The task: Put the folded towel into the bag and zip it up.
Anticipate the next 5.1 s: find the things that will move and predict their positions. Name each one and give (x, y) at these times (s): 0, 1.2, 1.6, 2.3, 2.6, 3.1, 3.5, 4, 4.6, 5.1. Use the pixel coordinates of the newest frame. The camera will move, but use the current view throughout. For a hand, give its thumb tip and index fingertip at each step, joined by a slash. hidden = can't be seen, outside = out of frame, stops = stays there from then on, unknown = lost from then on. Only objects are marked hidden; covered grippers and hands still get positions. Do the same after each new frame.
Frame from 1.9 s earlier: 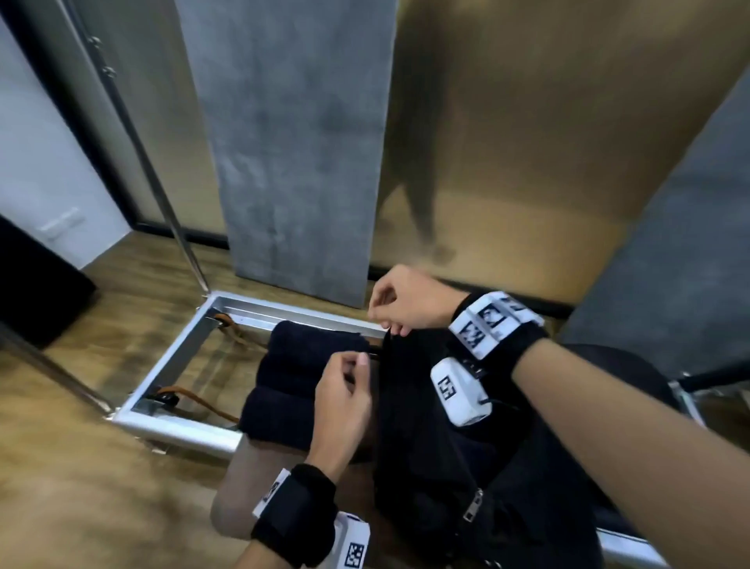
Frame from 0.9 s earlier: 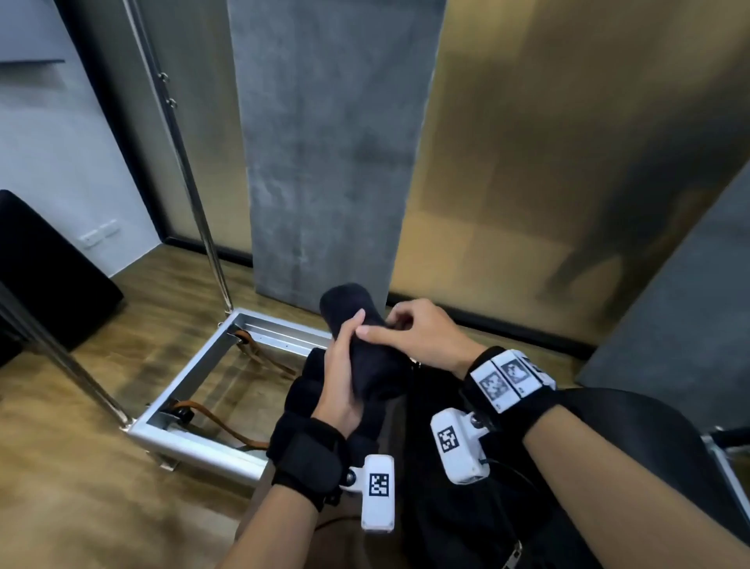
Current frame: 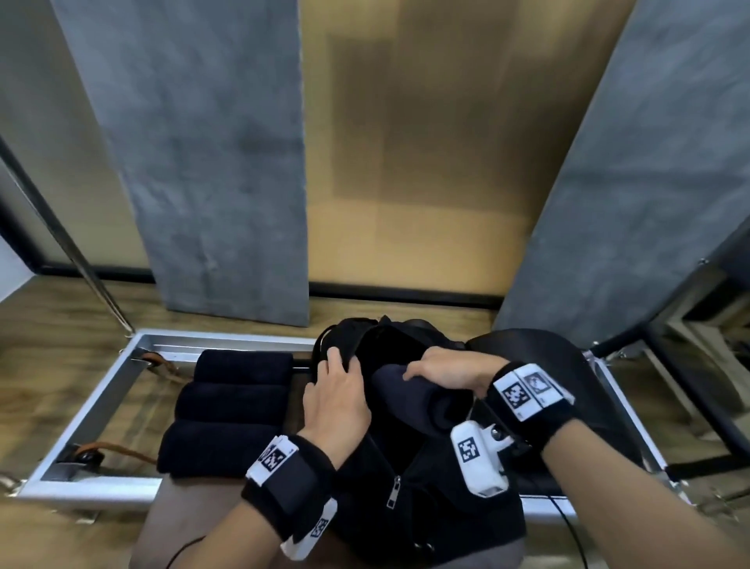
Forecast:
rolled dark navy towel: (218, 449) (218, 449) (200, 449) (188, 437) (286, 326) (426, 372) (396, 331) (393, 355) hidden hidden
black zippered bag: (412, 443) (365, 423) (365, 423) (365, 423) (365, 423) (404, 430) (394, 427) (391, 425) (379, 416) (379, 416)
left hand: (355, 397)/(356, 365) (267, 373)/(276, 379) (195, 464)/(210, 486) (184, 408)/(182, 407) (277, 304)/(296, 310) (373, 378)/(377, 360) (356, 370)/(365, 343) (349, 373)/(358, 326) (311, 346)/(316, 340) (206, 437)/(217, 439)
right hand: (402, 374)/(421, 387) (363, 306)/(366, 329) (218, 459)/(223, 426) (167, 446)/(207, 401) (272, 314)/(270, 320) (408, 343)/(422, 364) (387, 345)/(411, 340) (389, 375)/(415, 365) (352, 285)/(368, 301) (224, 421)/(241, 388)

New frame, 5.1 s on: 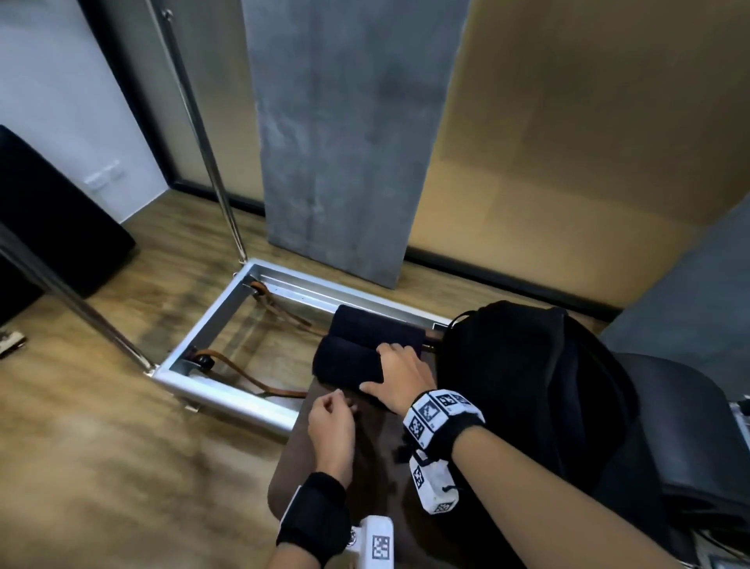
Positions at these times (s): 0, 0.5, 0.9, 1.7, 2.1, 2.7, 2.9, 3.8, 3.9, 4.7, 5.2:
rolled dark navy towel: (354, 365) (360, 387) (474, 316) (630, 397) (611, 378) (592, 358) (585, 367) (583, 387) (587, 373) hidden hidden
rolled dark navy towel: (377, 328) (377, 328) (377, 328) (377, 328) (377, 328) (377, 328) (377, 328) (377, 328) (377, 328) (377, 328) (369, 346)
black zippered bag: (539, 417) (539, 417) (539, 417) (562, 455) (550, 457) (535, 442) (548, 454) stops
left hand: (338, 393)/(346, 397) (353, 364)/(360, 373) (466, 291)/(494, 296) (562, 388)/(559, 383) (552, 386)/(559, 382) (562, 432)/(561, 405) (620, 481)/(587, 463) (605, 521)/(622, 532) (603, 523)/(628, 528) (495, 380)/(504, 382) (369, 354)/(359, 363)
right hand: (362, 385)/(379, 355) (343, 395)/(374, 405) (465, 315)/(476, 289) (618, 358)/(627, 380) (601, 364)/(619, 380) (580, 370)/(610, 370) (587, 395)/(615, 386) (614, 430)/(626, 418) (615, 396)/(624, 390) (475, 288)/(462, 290) (371, 372)/(388, 367)

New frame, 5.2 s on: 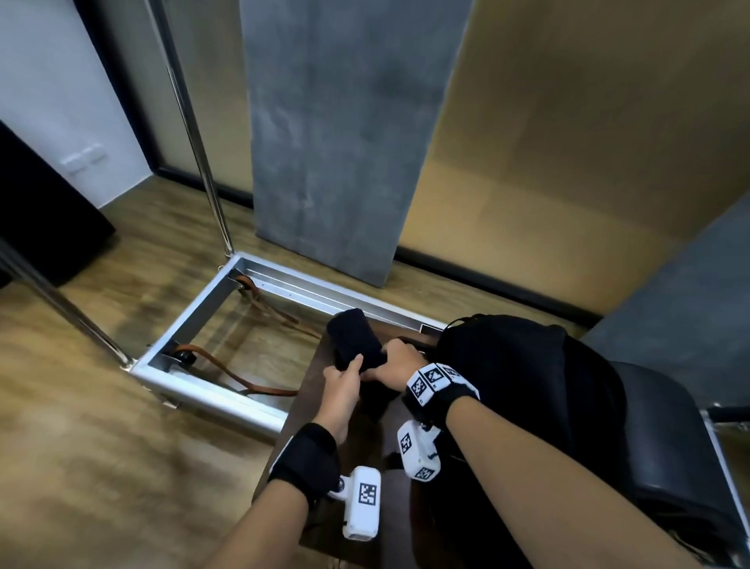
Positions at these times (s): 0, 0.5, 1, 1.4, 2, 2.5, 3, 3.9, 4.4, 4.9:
rolled dark navy towel: (360, 350) (392, 333) (540, 317) (630, 361) (556, 418) (575, 403) (595, 437) hidden hidden hidden
black zippered bag: (527, 422) (527, 422) (527, 422) (527, 422) (538, 471) (550, 472) (530, 464) (529, 452) (543, 453) (537, 455)
left hand: (360, 358)/(349, 366) (403, 325)/(402, 327) (591, 332)/(516, 295) (634, 446)/(603, 398) (555, 416)/(539, 399) (608, 440)/(605, 407) (576, 388)/(540, 396) (573, 431)/(576, 416) (598, 567)/(592, 543) (592, 537)/(588, 542)
right hand: (362, 376)/(379, 372) (394, 333)/(411, 322) (568, 356)/(548, 329) (631, 424)/(633, 367) (617, 484)/(567, 425) (605, 444)/(608, 420) (639, 435)/(664, 448) (615, 475)/(632, 469) outside/(622, 563) outside/(612, 553)

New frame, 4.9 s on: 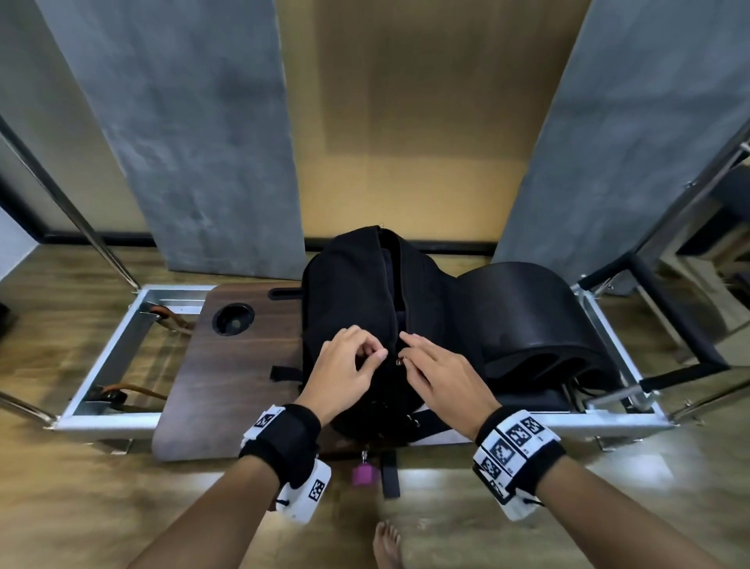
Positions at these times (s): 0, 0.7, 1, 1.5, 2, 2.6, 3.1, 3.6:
black zippered bag: (387, 334) (385, 340) (400, 335) (405, 318) (400, 311) (397, 323) (399, 326) (367, 312)
left hand: (384, 352)/(381, 356) (418, 358)/(386, 368) (420, 363)/(389, 366) (408, 291)/(385, 299) (403, 292)/(383, 304) (400, 301)/(378, 321) (403, 300)/(387, 316) (318, 259)/(325, 277)
right hand: (405, 367)/(401, 358) (413, 323)/(413, 328) (412, 263)/(413, 269) (399, 238)/(402, 243) (385, 211)/(386, 213) (460, 349)/(474, 356) (475, 330)/(484, 330) (307, 298)/(299, 281)

